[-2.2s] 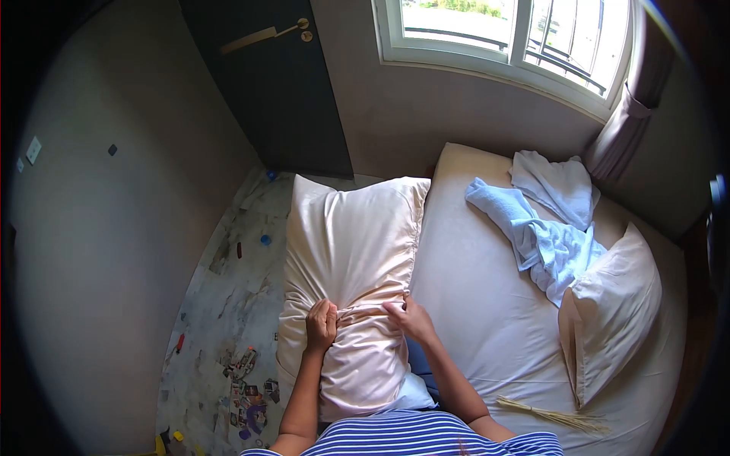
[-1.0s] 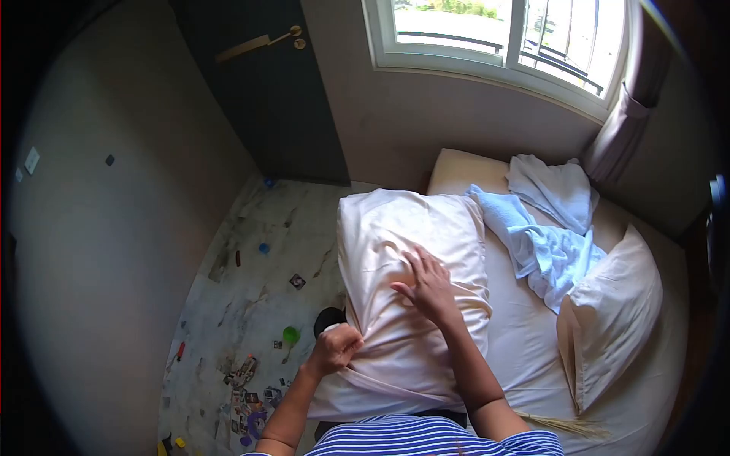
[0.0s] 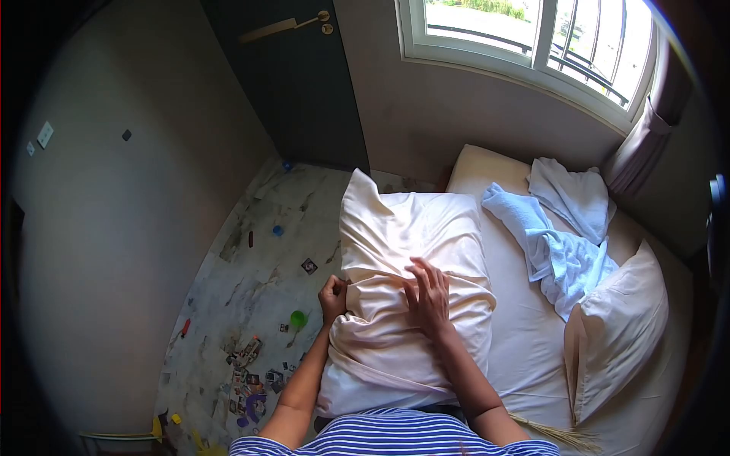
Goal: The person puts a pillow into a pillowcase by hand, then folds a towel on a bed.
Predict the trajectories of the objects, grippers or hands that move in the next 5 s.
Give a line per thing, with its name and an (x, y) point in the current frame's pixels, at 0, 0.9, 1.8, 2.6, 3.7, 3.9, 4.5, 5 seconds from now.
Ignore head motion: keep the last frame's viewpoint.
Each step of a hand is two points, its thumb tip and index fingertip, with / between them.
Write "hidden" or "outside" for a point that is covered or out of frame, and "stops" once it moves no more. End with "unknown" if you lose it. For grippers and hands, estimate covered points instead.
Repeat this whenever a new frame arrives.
cream satin pillowcase: (411, 285) (412, 284) (436, 261) (429, 266) (425, 272) (429, 270) (420, 282) (416, 270)
white inner pillow: (365, 396) (359, 399) (402, 353) (415, 343) (420, 356) (421, 353) hidden hidden
left hand: (347, 280)/(341, 289) (363, 320)/(355, 289) (373, 297)/(361, 279) (399, 286)/(382, 285) (347, 372)/(338, 364) (364, 352)/(357, 346) (351, 384)/(346, 380) (434, 364)/(431, 314)
right hand: (403, 285)/(409, 270) (411, 328)/(415, 329) (483, 280)/(507, 262) (377, 370)/(365, 346) (458, 352)/(470, 336) (453, 335)/(458, 326) (478, 358)/(486, 344) (458, 336)/(471, 339)

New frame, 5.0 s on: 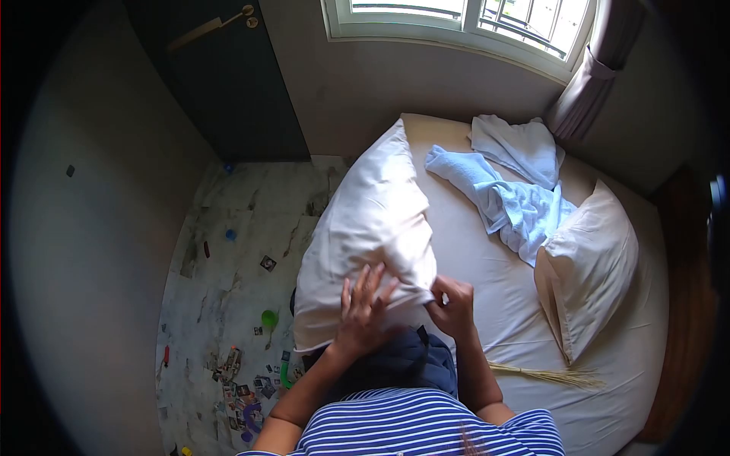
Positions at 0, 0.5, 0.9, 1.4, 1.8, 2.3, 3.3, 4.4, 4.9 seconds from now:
cream satin pillowcase: (367, 239) (372, 234) (382, 240) (389, 227) (393, 234) (393, 239) (365, 232) (371, 232) (369, 226)
left hand: (408, 331)/(392, 280) (357, 248)/(354, 244) (446, 302)/(423, 257) (409, 254)/(412, 249) (428, 277)/(428, 259) (300, 298)/(305, 285) (287, 289)/(284, 296) (334, 341)/(331, 339) (290, 288)/(259, 280)
right hand: (425, 296)/(439, 297) (448, 244)/(460, 243) (462, 277)/(449, 280) (470, 270)/(467, 285) (491, 262)/(480, 268) (521, 247)/(518, 244) (362, 273)/(359, 265) (324, 267)/(327, 259) (338, 274)/(340, 271)

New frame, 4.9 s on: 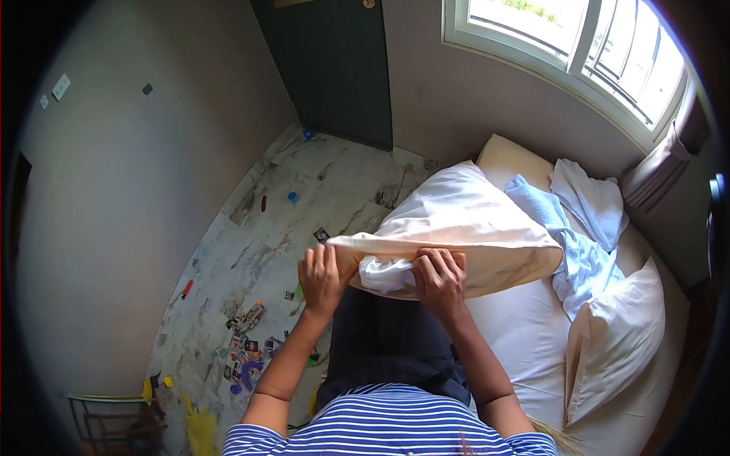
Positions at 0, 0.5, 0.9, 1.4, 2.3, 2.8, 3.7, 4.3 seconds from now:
cream satin pillowcase: (456, 231) (461, 236) (464, 247) (460, 248) (432, 243) (434, 252) (429, 251) (408, 259)
white inner pillow: (386, 274) (388, 289) (391, 302) (419, 304) hidden hidden hidden hidden
left hand: (358, 265)/(329, 248) (399, 247)/(379, 243) (389, 231)/(384, 236) (395, 220)/(391, 231) (335, 277)/(341, 263) (399, 338)/(409, 325) (408, 299)/(397, 272) (376, 307)/(364, 288)
right hand: (416, 266)/(420, 265) (416, 279)/(418, 275) (412, 291)/(415, 288) (459, 245)/(459, 221) (399, 293)/(392, 282) (425, 286)/(427, 276) (475, 295)/(470, 276) (382, 330)/(398, 298)

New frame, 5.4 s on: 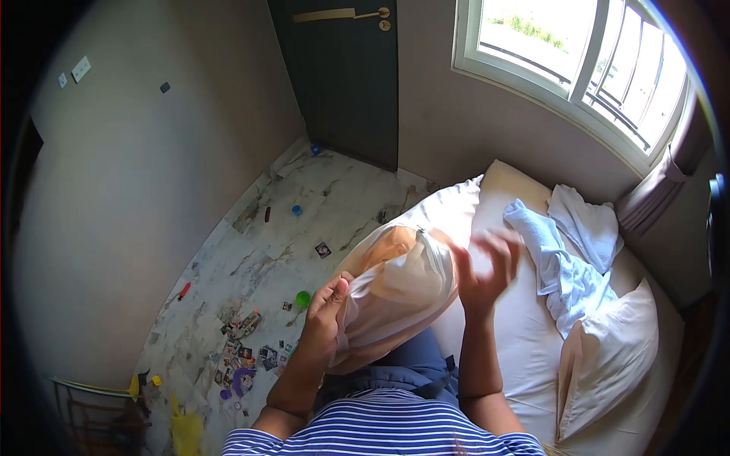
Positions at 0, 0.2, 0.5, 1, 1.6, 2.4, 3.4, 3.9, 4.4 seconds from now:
cream satin pillowcase: (405, 268) (403, 264) (397, 263) (416, 267) (437, 280) (437, 308) (436, 313) (454, 295) (588, 295)
left hand: (340, 272)/(357, 287) (352, 276)/(364, 291) (417, 310)/(418, 306) (421, 341)/(429, 315) (429, 370)/(445, 346) (351, 377)/(349, 374) (327, 394)/(327, 385) (397, 265)/(376, 258) (527, 323)/(517, 278)
right hand: (458, 236)/(480, 239) (421, 293)/(439, 278) (395, 308)/(394, 294) (475, 301)/(491, 289) (527, 265)/(528, 269) (502, 372)/(519, 335) (524, 311)/(540, 303) (489, 292)/(500, 298) (605, 367)/(610, 375)

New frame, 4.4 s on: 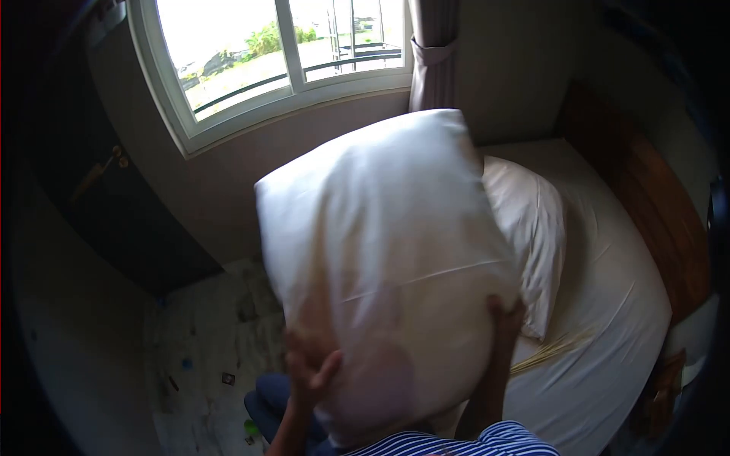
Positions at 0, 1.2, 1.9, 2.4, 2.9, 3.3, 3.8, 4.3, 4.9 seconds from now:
cream satin pillowcase: (388, 268) (533, 278) (602, 316) stops
pillow in wrinkled beige case: (530, 228) (530, 228) (530, 228) (530, 228) (554, 197) (569, 175) (573, 271) (522, 244) (522, 244)
straw stick broom: (545, 353) hidden (513, 365) (381, 343) (335, 300) (292, 254) (370, 238) (236, 282) (146, 390)
left hand: (338, 355)/(301, 322) (468, 366)/(471, 329) (455, 387)/(450, 382) (282, 419)/(278, 416) unknown
right hand: (487, 294)/(508, 284) (589, 307)/(588, 308) (581, 299)/(602, 286) (573, 286)/(584, 280) unknown

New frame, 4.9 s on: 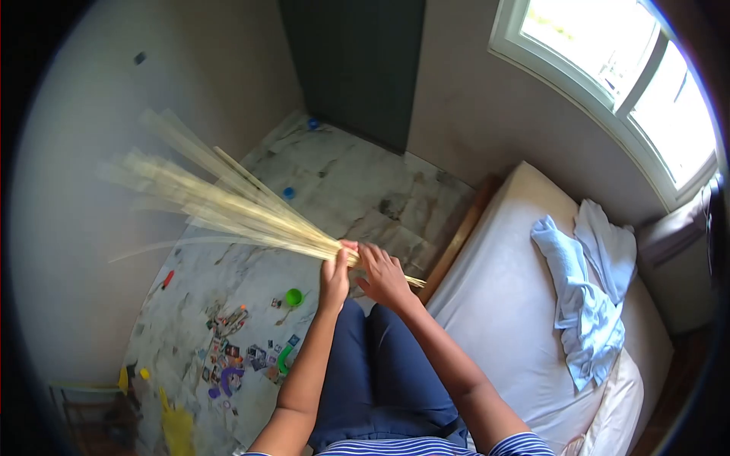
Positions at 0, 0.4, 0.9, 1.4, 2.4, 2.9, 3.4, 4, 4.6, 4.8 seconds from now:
straw stick broom: (268, 226) (445, 150) (494, 169) (492, 171) (500, 175) stops
large pale terry towel: (579, 302) (579, 302) (579, 302) (579, 302) (579, 302) (577, 302) (542, 338) (429, 307) (410, 329) (419, 328)
small light blue cloth: hidden hidden hidden hidden (537, 358) (563, 413) stops
left hand: (341, 249)/(350, 245) (423, 220)/(413, 206) (406, 267)/(398, 251) (414, 261)/(407, 242) (513, 379)/(537, 353) (506, 383)/(520, 369) (541, 340)/(557, 324) (378, 357)/(378, 324) (404, 305)/(415, 294) (421, 296)/(427, 292)
right hand: (362, 276)/(362, 249) (423, 188)/(430, 183) (479, 170)/(481, 174) (478, 185)/(485, 180) (576, 381)/(575, 376) (575, 316)/(582, 315) (545, 346)/(557, 336) (451, 279)/(447, 268) (473, 344)/(484, 321) (521, 373)/(520, 372)

